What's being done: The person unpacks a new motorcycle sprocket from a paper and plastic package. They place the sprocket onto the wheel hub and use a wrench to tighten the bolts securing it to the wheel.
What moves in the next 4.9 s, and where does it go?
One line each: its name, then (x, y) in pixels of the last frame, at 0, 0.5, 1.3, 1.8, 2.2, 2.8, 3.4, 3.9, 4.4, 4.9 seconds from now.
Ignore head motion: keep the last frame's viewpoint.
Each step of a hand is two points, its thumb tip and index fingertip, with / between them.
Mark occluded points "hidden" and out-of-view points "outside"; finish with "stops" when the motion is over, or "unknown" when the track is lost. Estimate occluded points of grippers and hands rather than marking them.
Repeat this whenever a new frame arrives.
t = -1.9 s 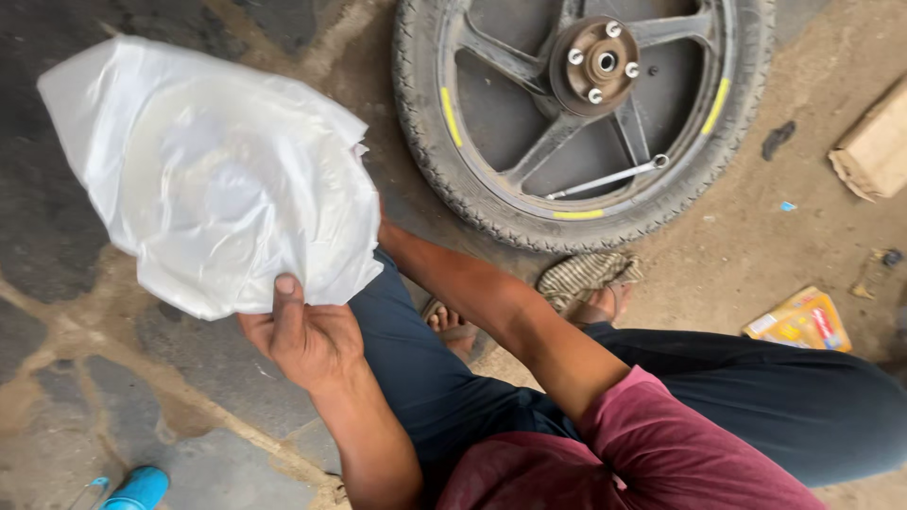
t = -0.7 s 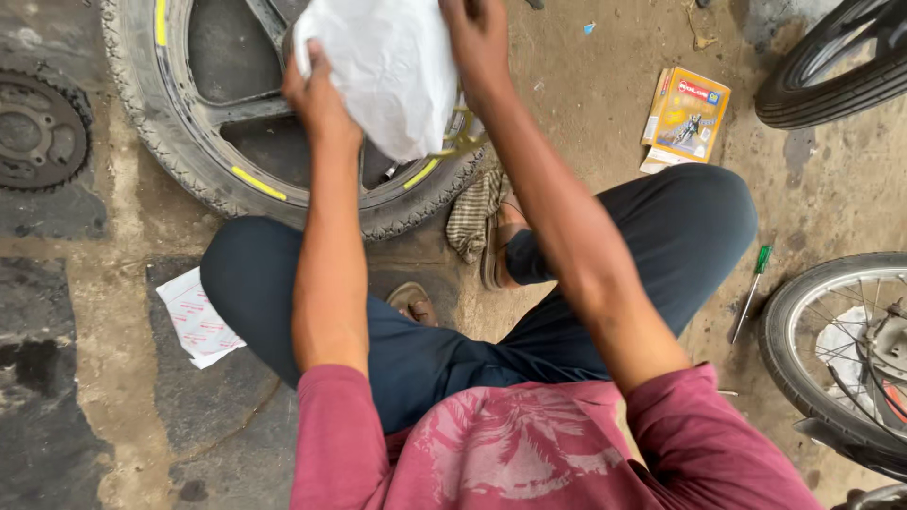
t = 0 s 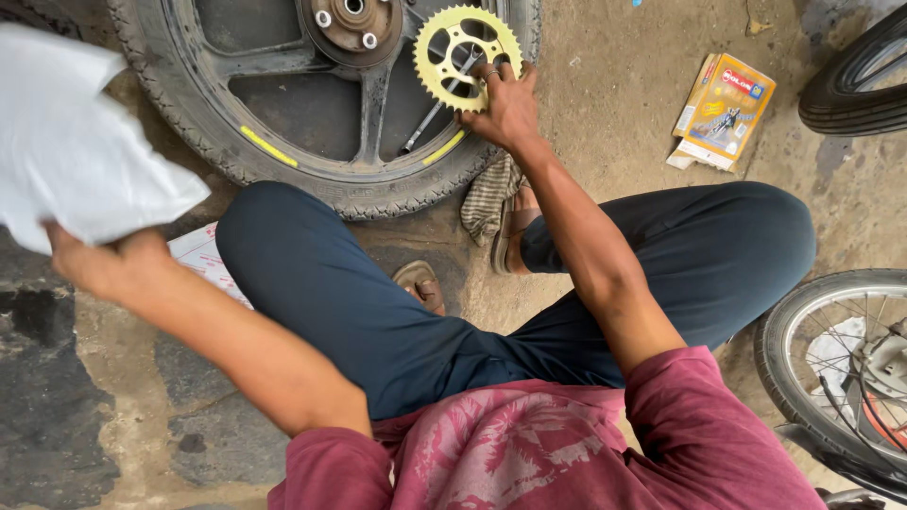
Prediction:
white plastic bag: (78, 149) (133, 300) stops
gold sprocket: (468, 57) (388, 97) (242, 62) (306, 23) outside outside outside outside outside outside
striped cloth rag: (489, 195) (489, 195) (456, 270) (441, 219) stops
left hand: (44, 215)/(54, 178) (275, 152)/(271, 112) (210, 103)/(202, 68) (235, 30)/(264, 7) outside outside outside outside outside (325, 8)/outside
right hand: (459, 115)/(475, 64) (439, 146)/(443, 100) (482, 259)/(470, 244) (417, 94)/(408, 65) outside outside outside (422, 5)/outside (440, 1)/outside outside

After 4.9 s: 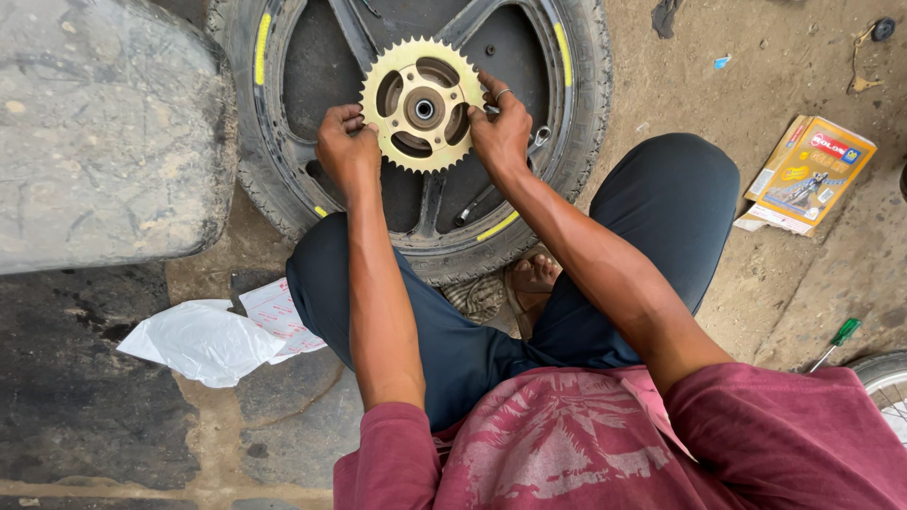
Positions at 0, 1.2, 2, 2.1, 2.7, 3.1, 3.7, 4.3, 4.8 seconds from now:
small metal nut: (490, 50) (487, 45) (469, 91) (458, 86) (448, 84) (448, 83) (455, 84) (455, 84) hidden
left hand: (371, 124)/(357, 106) (373, 128)/(359, 118) (377, 134)/(357, 118) (378, 132)/(356, 113) (402, 118)/(391, 85) (396, 118)/(383, 90) (411, 114)/(398, 101) (423, 117)/(418, 109) (369, 104)/(368, 99)
right hand: (474, 106)/(487, 67) (500, 63)/(469, 31) (472, 88)/(466, 73) (470, 93)/(460, 76) (446, 97)/(434, 81) (447, 102)/(445, 83) (458, 60)/(492, 71) (485, 92)/(483, 75) (469, 64)/(462, 52)

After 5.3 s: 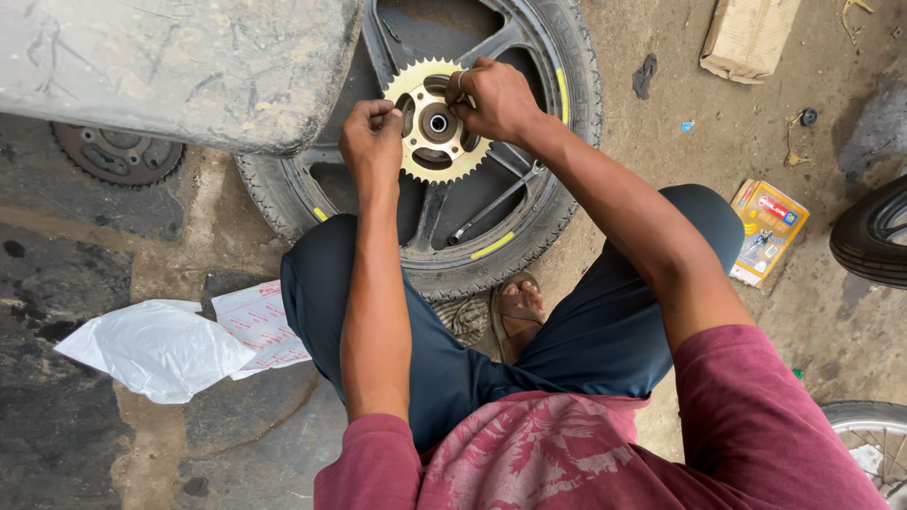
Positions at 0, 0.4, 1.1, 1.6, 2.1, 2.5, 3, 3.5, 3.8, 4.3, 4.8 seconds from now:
small metal nut: hidden (428, 108) (411, 140) (413, 141) (416, 143) (419, 144) (418, 145) hidden hidden hidden hidden
left hand: (395, 113)/(390, 106) (426, 115)/(426, 85) (410, 143)/(407, 130) (413, 147)/(411, 137) (412, 146)/(417, 132) (421, 146)/(417, 132) (418, 146)/(422, 131) (420, 146)/(429, 123) (416, 145)/(430, 122) (426, 144)/(411, 109) (415, 149)/(417, 117)
right hand: (460, 107)/(453, 98) (437, 100)/(437, 100) (469, 114)/(469, 100) stops

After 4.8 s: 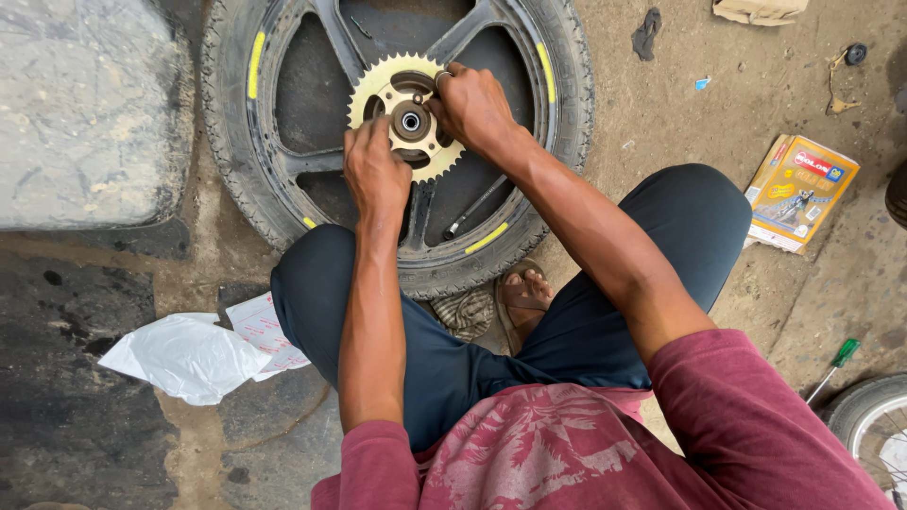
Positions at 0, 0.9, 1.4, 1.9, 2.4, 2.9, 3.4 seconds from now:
right hand: (436, 104)/(443, 93) (434, 104)/(436, 90) (433, 105)/(439, 96) (481, 107)/(457, 99) (475, 117)/(469, 121) (461, 101)/(467, 118) (458, 70)/(464, 96)

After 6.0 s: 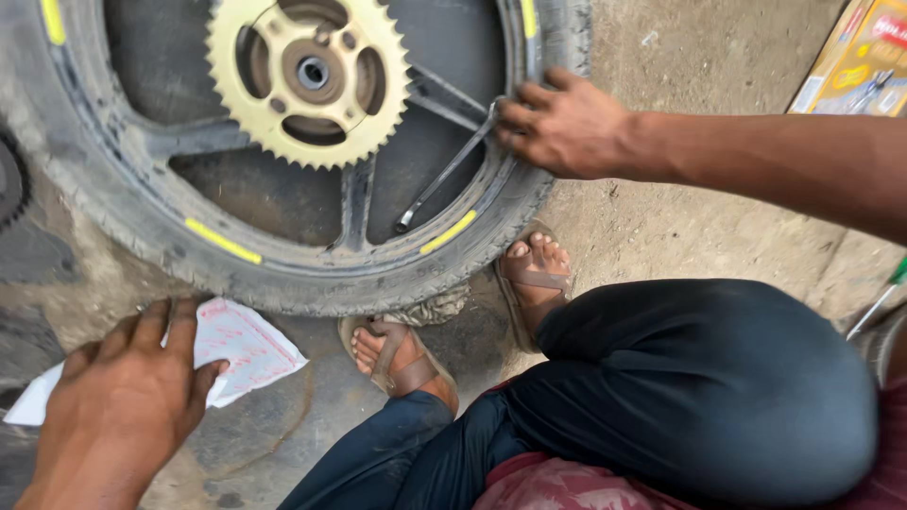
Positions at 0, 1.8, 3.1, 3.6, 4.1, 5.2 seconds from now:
motorcycle wheel with yellow rim stripes: (295, 71) (277, 112) (279, 46) (285, 43) (285, 43) (289, 27)
silver ring wrench: (449, 167) (413, 143) (271, 189) (275, 188) (280, 185) (286, 180)
left hand: (214, 370)/(181, 303) (257, 242)/(202, 249) (259, 254)/(243, 219) stops
right hand: (541, 146)/(497, 129) (506, 83)/(495, 59) unknown

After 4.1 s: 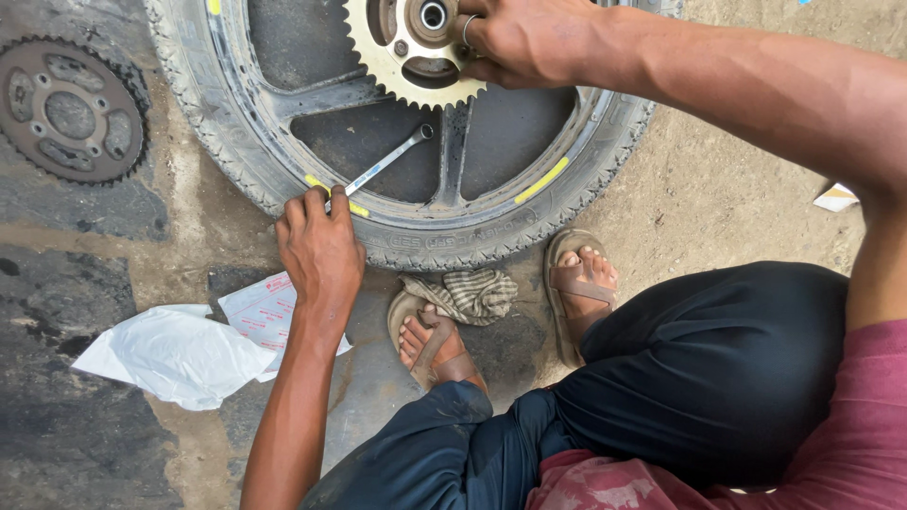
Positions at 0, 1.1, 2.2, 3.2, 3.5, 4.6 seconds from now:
motorcycle wheel with yellow rim stripes: (417, 40) (419, 29) (423, 24) (466, 23) outside (397, 11)
silver ring wrench: (378, 167) (376, 166) (331, 128) stops
small metal nut: (462, 52) hidden outside stops
small metal nut: hidden hidden hidden hidden outside (671, 10)
left hand: (340, 228)/(337, 188) (340, 226)/(337, 188) (576, 234)/(569, 125) (573, 285)/(607, 82) (550, 282)/(555, 121) (308, 307)/(306, 284)
right hand: (472, 73)/(462, 40) (460, 57)/(472, 34) unknown

